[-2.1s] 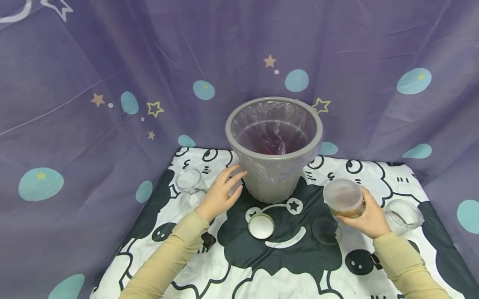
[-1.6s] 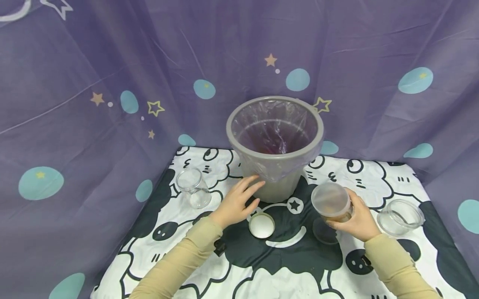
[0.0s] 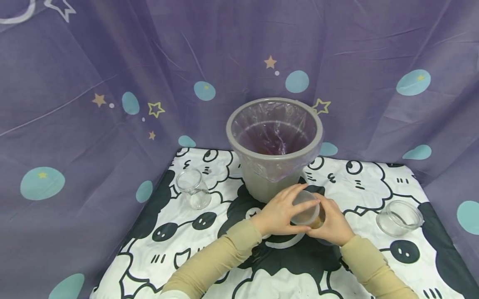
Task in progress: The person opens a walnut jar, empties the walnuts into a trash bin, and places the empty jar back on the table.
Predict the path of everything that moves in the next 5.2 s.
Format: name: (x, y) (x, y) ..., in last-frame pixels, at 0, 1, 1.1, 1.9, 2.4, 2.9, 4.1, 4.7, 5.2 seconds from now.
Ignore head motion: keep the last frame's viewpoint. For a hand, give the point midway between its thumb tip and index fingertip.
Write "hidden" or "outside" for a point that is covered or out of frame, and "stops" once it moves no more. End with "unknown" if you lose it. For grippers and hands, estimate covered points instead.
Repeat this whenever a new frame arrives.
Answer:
clear plastic jar: (314, 216) (311, 215) (311, 215) (309, 213) (309, 215) (306, 220) stops
translucent plastic jar lid: (305, 207) (301, 207) (301, 207) (302, 203) (301, 206) (297, 212) stops
left hand: (308, 216) (306, 214) (306, 213) (306, 203) (306, 205) (292, 221) (294, 218) (297, 213) (299, 211)

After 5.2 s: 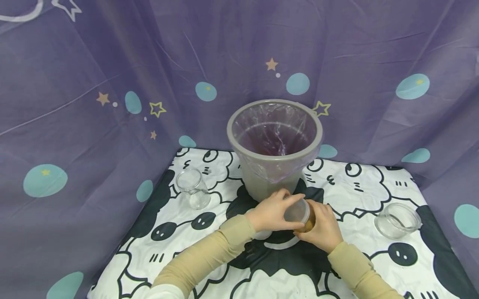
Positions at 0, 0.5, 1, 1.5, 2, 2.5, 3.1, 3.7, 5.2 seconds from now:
left hand: (298, 211) (292, 222) (293, 222) (299, 214) (299, 214) (298, 211) (290, 220) (294, 219) (294, 220)

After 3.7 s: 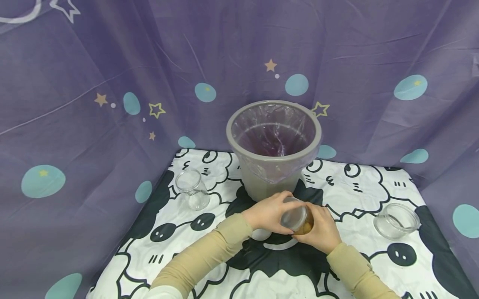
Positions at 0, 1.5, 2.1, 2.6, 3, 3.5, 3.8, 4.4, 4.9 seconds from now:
translucent plastic jar lid: (293, 214) (293, 215) (289, 215) (264, 212) (246, 211) (236, 213) (234, 214) (232, 214) (227, 215)
left hand: (293, 219) (293, 221) (291, 215) (265, 211) (245, 211) (235, 212) (233, 214) (230, 213) (225, 212)
right hand: (293, 219) (293, 220) (294, 219) (299, 218) (301, 218) stops

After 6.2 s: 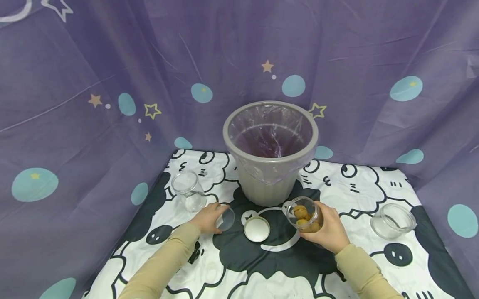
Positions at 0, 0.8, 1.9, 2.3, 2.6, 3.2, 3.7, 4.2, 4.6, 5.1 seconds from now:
clear plastic jar: (305, 215) (306, 216) (308, 214) (308, 214) (309, 213) (312, 211) (324, 200) (345, 175) (352, 153) (349, 130)
bunch of walnuts: (305, 218) (305, 218) (307, 216) (307, 217) (308, 216) (311, 213) (323, 202) (342, 178) (352, 157) (349, 135)
left hand: (220, 220) (223, 216) (207, 168) (215, 148) (231, 147) (241, 150) stops
right hand: (300, 218) (301, 219) (304, 217) (304, 217) (305, 217) (308, 214) (320, 203) (339, 179) (348, 158) (346, 135)

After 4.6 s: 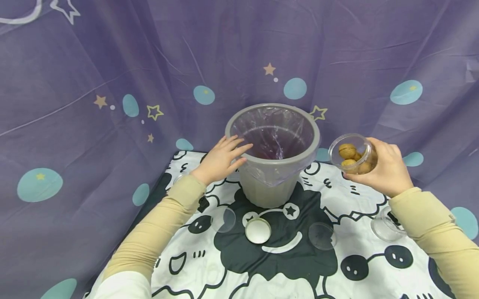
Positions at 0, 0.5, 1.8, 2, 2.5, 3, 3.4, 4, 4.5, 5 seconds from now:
clear plastic jar: (353, 154) (350, 132) (317, 127) (317, 126) stops
bunch of walnuts: (352, 159) (350, 137) (316, 132) (315, 132) (315, 133) (312, 133) (311, 135) (302, 137) hidden hidden
right hand: (349, 160) (347, 137) (316, 128) (315, 126) (314, 126) (314, 124) stops

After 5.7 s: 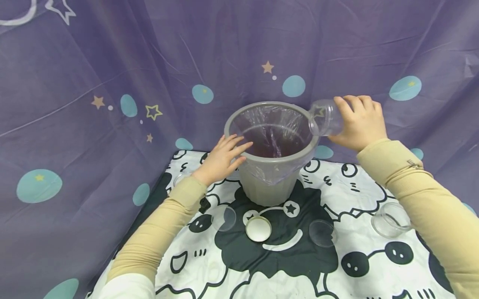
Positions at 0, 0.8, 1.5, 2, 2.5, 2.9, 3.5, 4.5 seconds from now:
clear plastic jar: (326, 118) (341, 124) (344, 155) (342, 172) (338, 184) (334, 188) (330, 187) (339, 190)
right hand: (328, 117) (339, 128) (340, 158) (339, 174) (336, 185) (331, 189) (327, 190) (336, 192)

